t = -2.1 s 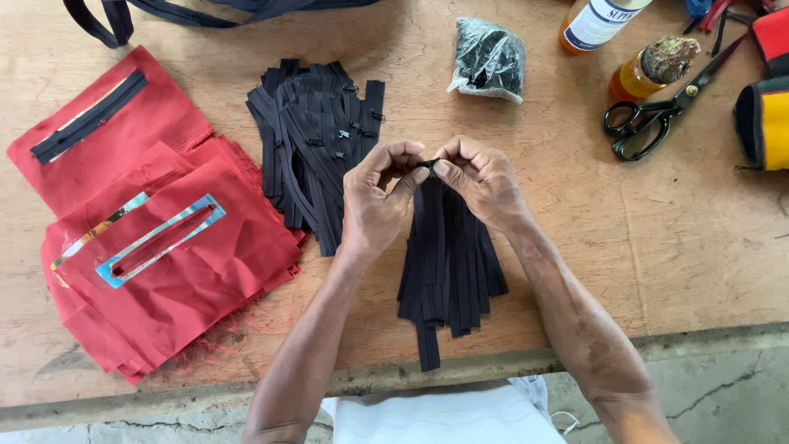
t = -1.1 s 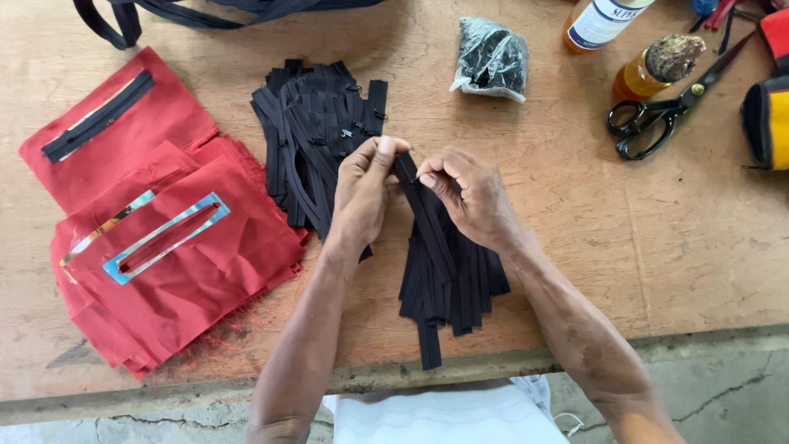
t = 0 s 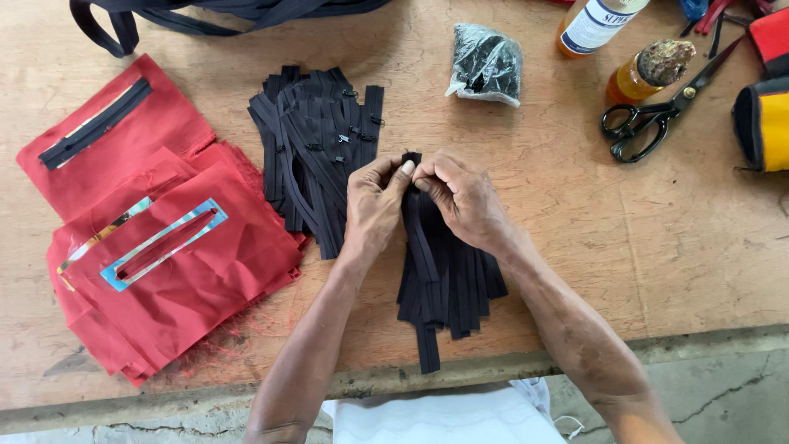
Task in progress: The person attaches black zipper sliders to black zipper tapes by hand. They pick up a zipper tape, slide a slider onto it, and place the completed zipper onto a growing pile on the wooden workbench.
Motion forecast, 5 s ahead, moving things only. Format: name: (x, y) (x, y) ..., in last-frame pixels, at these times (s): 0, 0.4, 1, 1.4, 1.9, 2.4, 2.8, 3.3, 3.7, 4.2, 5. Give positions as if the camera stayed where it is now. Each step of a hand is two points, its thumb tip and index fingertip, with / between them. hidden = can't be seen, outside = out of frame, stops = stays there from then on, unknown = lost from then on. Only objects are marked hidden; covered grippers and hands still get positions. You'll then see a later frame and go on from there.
clear plastic bag of black sliders: (486, 64) (486, 64) (486, 64) (475, 74) (459, 99) (440, 86) (446, 87) (444, 83) (443, 76) (443, 76) (440, 84)
black zipper tape: (415, 222) (363, 197) (326, 188) stops
left hand: (412, 161)/(419, 155) (362, 137)/(359, 129) (318, 109)/(309, 87) (429, 89)/(427, 86) (465, 95)/(453, 74) (445, 88)/(435, 47) (453, 93)/(436, 65) (448, 82)/(427, 45) (426, 77)/(413, 33) (439, 99)/(427, 62) (419, 134)/(424, 132)
right hand: (415, 180)/(418, 178) (435, 142)/(438, 133) (492, 90)/(512, 83) (477, 86)/(503, 56) (456, 109)/(466, 87) (435, 110)/(455, 48) (445, 95)/(470, 51) (439, 92)/(469, 40) (453, 91)/(485, 30) (457, 84)/(466, 73) (472, 123)/(471, 104)

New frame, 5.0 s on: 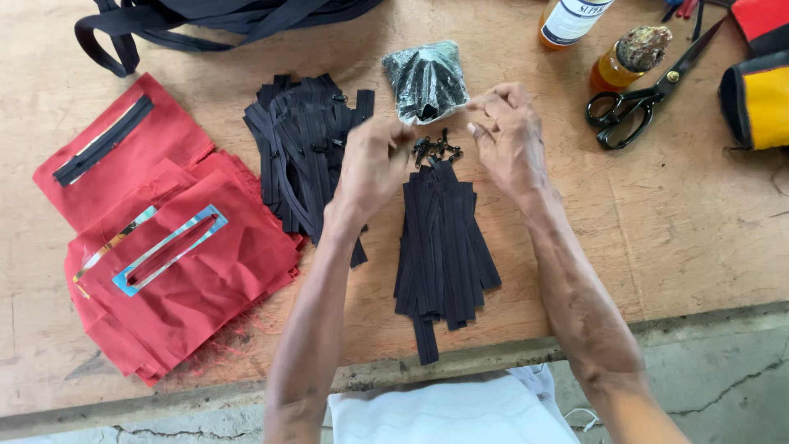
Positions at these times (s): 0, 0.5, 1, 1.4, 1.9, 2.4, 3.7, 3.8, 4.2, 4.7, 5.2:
black zipper tape: hidden hidden (430, 240) (431, 241) (432, 240) (433, 242) (426, 230) (425, 231) (425, 234) (425, 233) (422, 224)
small black zipper slider: hidden hidden hidden (452, 143) (426, 168) (424, 172) (425, 166) (420, 166) (426, 164) (425, 164) (418, 159)
left hand: (412, 134)/(417, 132) (419, 156)/(419, 138) (431, 186)/(421, 160) (429, 203)/(418, 187) (421, 178)/(413, 156) (423, 170)/(411, 160) (422, 170)/(408, 147) (421, 170)/(406, 146) (422, 172)/(400, 158) (422, 171)/(402, 162) (415, 167)/(414, 148)
right hand: (464, 120)/(461, 102) (440, 150)/(436, 132) (443, 163)/(446, 137) (458, 148)/(455, 137) (433, 177)/(429, 160) (425, 174)/(434, 168) (437, 172)/(438, 163) (427, 170)/(425, 160) (431, 158)/(429, 139) (430, 158)/(433, 132) (446, 145)/(439, 131)

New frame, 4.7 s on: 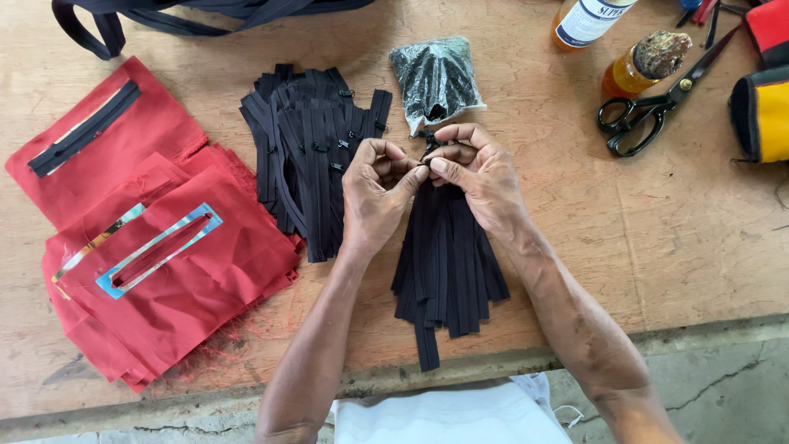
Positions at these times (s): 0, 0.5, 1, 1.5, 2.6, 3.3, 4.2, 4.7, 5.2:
black zipper tape: (424, 233) (422, 224) (426, 224) (428, 228) (429, 230) (433, 229) stops
small black zipper slider: (427, 163) (420, 157) (427, 162) (431, 168) (438, 175) (439, 171) (430, 170) (433, 173) (435, 166)
left hand: (423, 169)/(403, 160) (416, 165)/(417, 146) (419, 168)/(419, 150) (426, 173)/(429, 156) (431, 175)/(435, 161) (432, 175)/(437, 160) (422, 166)/(425, 152) stops
right hand: (432, 156)/(436, 129) (451, 144)/(444, 129) (432, 161)/(427, 159) (437, 172)/(437, 170) (445, 180)/(443, 176) (443, 172)/(442, 170) (443, 175)/(440, 172) (441, 178)/(441, 175) (443, 172)/(440, 167)

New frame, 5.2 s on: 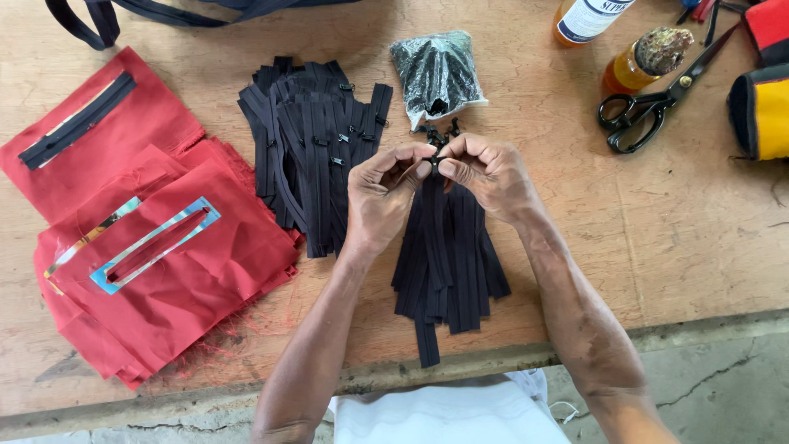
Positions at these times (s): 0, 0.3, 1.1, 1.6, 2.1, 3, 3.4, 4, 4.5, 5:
black zipper tape: (434, 223) (434, 224) (437, 226) (438, 226) (435, 229) (434, 242) (430, 232) (410, 207) (417, 205) (410, 217)
small black zipper slider: (434, 162) (435, 162) (438, 163) (437, 163) (435, 168) (423, 174) (421, 171) (426, 164) (427, 160) (414, 184)
left hand: (428, 169)/(430, 149) (430, 169)/(433, 150) (432, 171)/(433, 154) (432, 170)/(433, 154) (431, 168)/(433, 160) (424, 158)/(426, 160) (416, 150)/(421, 153) (374, 133)/(426, 151) (376, 133)/(427, 152) (410, 149)/(414, 153)
right hand: (443, 168)/(439, 163) (443, 167)/(442, 164) (442, 166)/(442, 165) (441, 165)/(441, 164) (438, 171)/(439, 168) (424, 189)/(433, 159) (424, 167)/(424, 163) (433, 160)/(432, 159) (436, 157)/(434, 155) (419, 178)/(417, 178)

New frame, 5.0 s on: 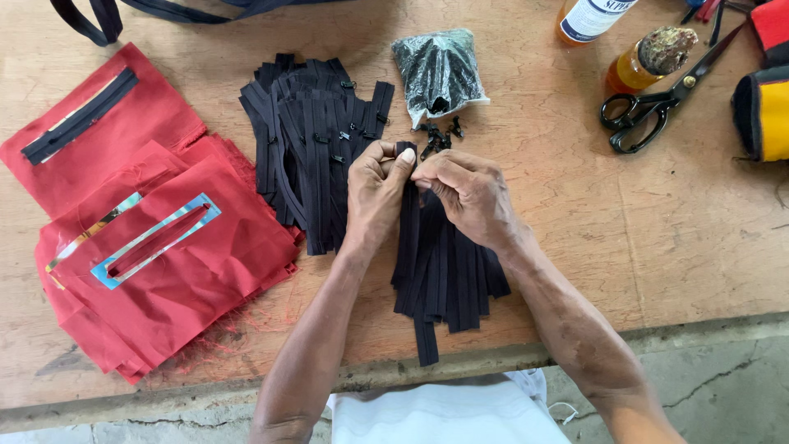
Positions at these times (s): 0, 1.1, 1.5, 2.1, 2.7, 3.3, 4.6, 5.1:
black zipper tape: (408, 215) (329, 175) stops
black zipper tape: hidden (413, 226) (409, 229) (432, 244) (430, 224) (432, 225) (435, 230) (435, 231)
small black zipper slider: hidden hidden hidden hidden (466, 135) (459, 141) (429, 156) (428, 158)
left hand: (411, 148)/(414, 152) (342, 136)/(288, 84) (389, 136)/(385, 128) (427, 177)/(425, 177) (413, 159)/(416, 157) (423, 161)/(419, 147) (430, 166)/(416, 157) (431, 166)/(415, 156)
right hand: (420, 177)/(418, 177) (438, 208)/(442, 193) (442, 190)/(438, 183) (436, 181)/(449, 148) (467, 139)/(464, 130) (458, 133)/(457, 126) (435, 156)/(432, 146) (435, 158)/(431, 150)

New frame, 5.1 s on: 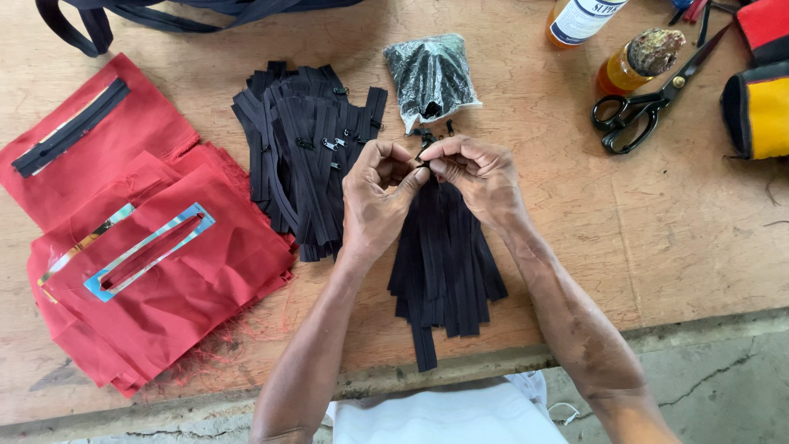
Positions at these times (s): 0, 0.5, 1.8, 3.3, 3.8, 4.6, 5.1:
black zipper tape: (432, 234) (432, 234) (430, 232) (434, 226) (433, 228) (436, 228) (449, 235)
small black zipper slider: (423, 162) (422, 159) (429, 166) (428, 162) (426, 162) (423, 168) (412, 181)
left hand: (426, 170)/(410, 161) (425, 171)/(413, 149) (421, 173)/(425, 155) (423, 171)/(425, 156) (423, 170)/(416, 151) (415, 157)/(420, 157) (410, 159)/(413, 167)
right hand: (430, 162)/(426, 154) (431, 163)/(427, 150) (434, 168)/(432, 168) (434, 164)/(434, 168) (433, 165)/(432, 165) (428, 170)/(429, 168) (411, 191)/(414, 172)

